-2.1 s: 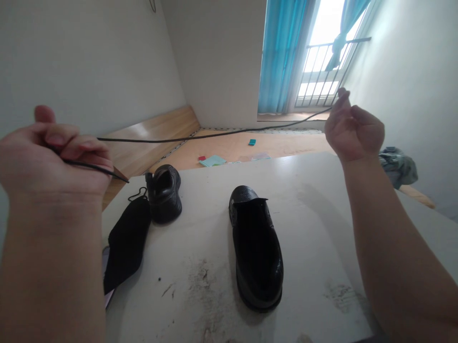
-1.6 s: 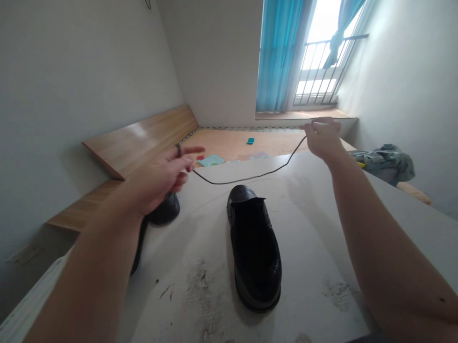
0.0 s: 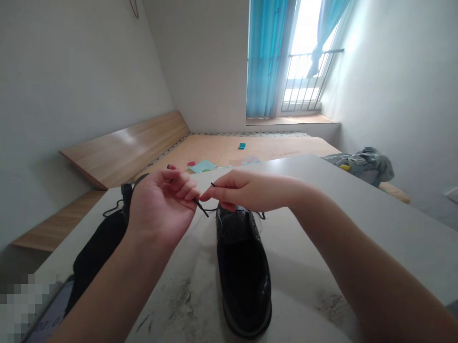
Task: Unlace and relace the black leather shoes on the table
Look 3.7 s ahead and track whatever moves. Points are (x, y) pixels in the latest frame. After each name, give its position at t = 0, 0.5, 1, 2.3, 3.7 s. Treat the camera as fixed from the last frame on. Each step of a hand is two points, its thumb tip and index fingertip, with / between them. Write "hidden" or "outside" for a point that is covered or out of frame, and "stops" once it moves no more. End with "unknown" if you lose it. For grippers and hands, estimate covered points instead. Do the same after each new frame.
black shoelace: (229, 210) (201, 198) (205, 216) (219, 216) (221, 209)
left hand: (184, 175)/(172, 176) (182, 173)/(169, 170) (199, 189)/(195, 192) (216, 214)/(210, 225) (226, 207)/(216, 229)
right hand: (205, 201)/(230, 211) (201, 213)/(214, 217) (211, 188)/(231, 196) (224, 221)/(232, 222) (230, 218)/(230, 218)

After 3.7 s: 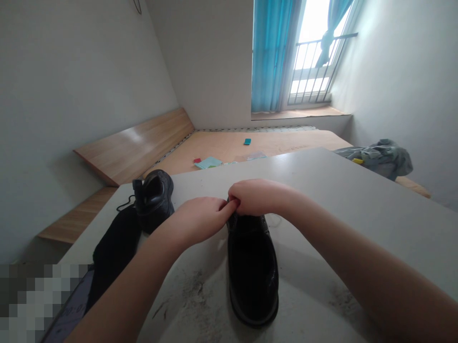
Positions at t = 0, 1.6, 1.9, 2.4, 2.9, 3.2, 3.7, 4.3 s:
black shoelace: (230, 203) (222, 206) (226, 207) (225, 208) (240, 187) (241, 185) (255, 196) (263, 193)
left hand: (235, 202)/(225, 223) (209, 201)/(206, 198) (231, 205)/(233, 203) (232, 193)/(233, 208) (232, 194)/(234, 209) (233, 195)/(234, 209) (234, 195)/(236, 209) (251, 190)/(258, 208)
right hand: (240, 212)/(240, 213) (235, 205)/(243, 204) (229, 189)/(235, 193) (259, 205)/(262, 202) (253, 176)/(255, 173) (271, 120)/(275, 135) (301, 103)/(293, 128) (260, 162)/(248, 161)

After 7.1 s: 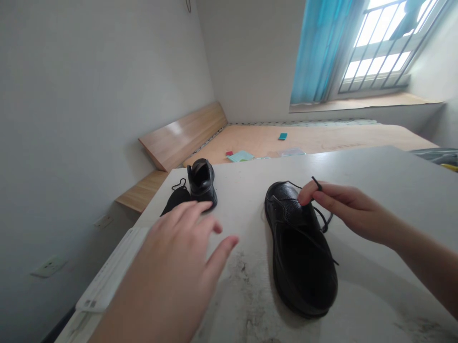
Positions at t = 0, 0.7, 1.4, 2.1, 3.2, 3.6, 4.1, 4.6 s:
black shoelace: (301, 202) (302, 206) (301, 207) (326, 207) (289, 188) (325, 216) (333, 215) (298, 185)
black insole: (175, 200) (168, 194) stops
left hand: (231, 241)/(221, 237) (140, 216)/(154, 210) (215, 214)/(223, 206) (307, 230)/(307, 233) (325, 261)/(313, 231) (325, 161)/(320, 186) (323, 186)/(317, 211) (267, 176)/(260, 186)
right hand: (312, 194)/(304, 207) (308, 198)/(302, 211) (307, 196)/(301, 209) (320, 181)/(309, 194) (309, 185)/(301, 192) (320, 181)/(306, 187) (328, 178)/(307, 170) (332, 175)/(325, 191)

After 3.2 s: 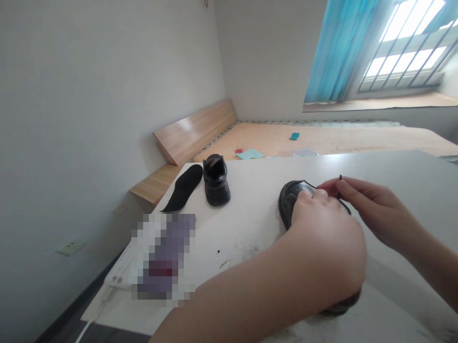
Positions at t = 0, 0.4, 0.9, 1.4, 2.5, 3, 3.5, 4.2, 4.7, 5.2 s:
black leather shoe: (295, 205) (295, 205) (295, 205) (295, 205) (323, 251) (338, 248) stops
black shoelace: (310, 185) (351, 214) (361, 213) (320, 183) (386, 182) (378, 145) (327, 173) (351, 184) (328, 182) (322, 178)
left hand: (348, 258)/(334, 230) (357, 159)/(348, 183) (350, 185)/(342, 209) (285, 173)/(277, 183) (313, 184)/(325, 191) (372, 154)/(363, 181) (338, 137)/(343, 160) (362, 167)/(353, 173) (319, 127)/(327, 144) (295, 132)/(301, 134)
right hand: (334, 182)/(322, 190) (348, 179)/(330, 185) (357, 176)/(333, 167) (363, 173)/(353, 189) unknown

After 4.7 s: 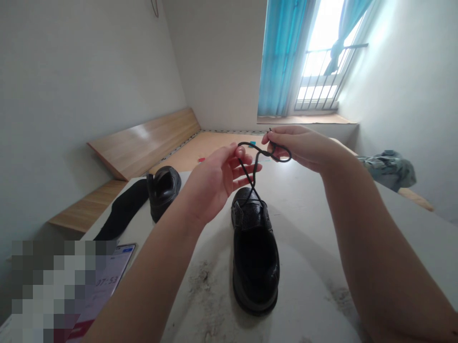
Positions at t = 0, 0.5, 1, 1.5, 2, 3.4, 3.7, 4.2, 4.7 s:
black leather shoe: (254, 249) (254, 249) (254, 249) (251, 244) (248, 241) (248, 243) (248, 243) (272, 256) (274, 257)
black shoelace: (253, 189) (244, 186) (244, 187) (247, 195) (247, 196) (258, 203) (254, 203) (249, 210) (252, 210)
left hand: (235, 142)/(238, 158) (221, 146)/(220, 149) (212, 142)/(211, 147) (188, 139)/(184, 141) (180, 132)/(181, 134) (214, 156)/(212, 169) (235, 211)/(229, 226) (230, 211)/(223, 226) (223, 215)/(218, 229)
right hand: (267, 136)/(263, 144) (248, 144)/(249, 174) (246, 136)/(252, 146) (304, 112)/(329, 116) (343, 88)/(368, 95) (351, 67)/(325, 82) (272, 193)/(272, 203) (263, 198)/(263, 208) (271, 208)/(278, 218)

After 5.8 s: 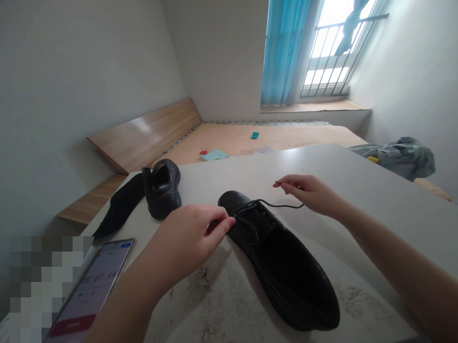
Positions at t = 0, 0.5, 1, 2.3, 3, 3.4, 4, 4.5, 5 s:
black leather shoe: (277, 257) (277, 257) (277, 257) (277, 257) (281, 257) (266, 258) stops
left hand: (233, 218)/(221, 236) (232, 225)/(224, 243) (232, 228)/(229, 238) (232, 222)/(224, 237) (249, 230)/(236, 243) (229, 220)/(223, 238) (222, 223)/(227, 222) (223, 226)/(226, 225) (227, 224)/(229, 229)
right hand: (278, 188)/(274, 190) (270, 205)/(272, 206) (274, 213)/(275, 213) (271, 210)/(269, 212) (268, 222)/(259, 205) (277, 218)/(259, 207) (276, 216)/(268, 211) (272, 212)/(269, 214) (270, 211)/(265, 214)

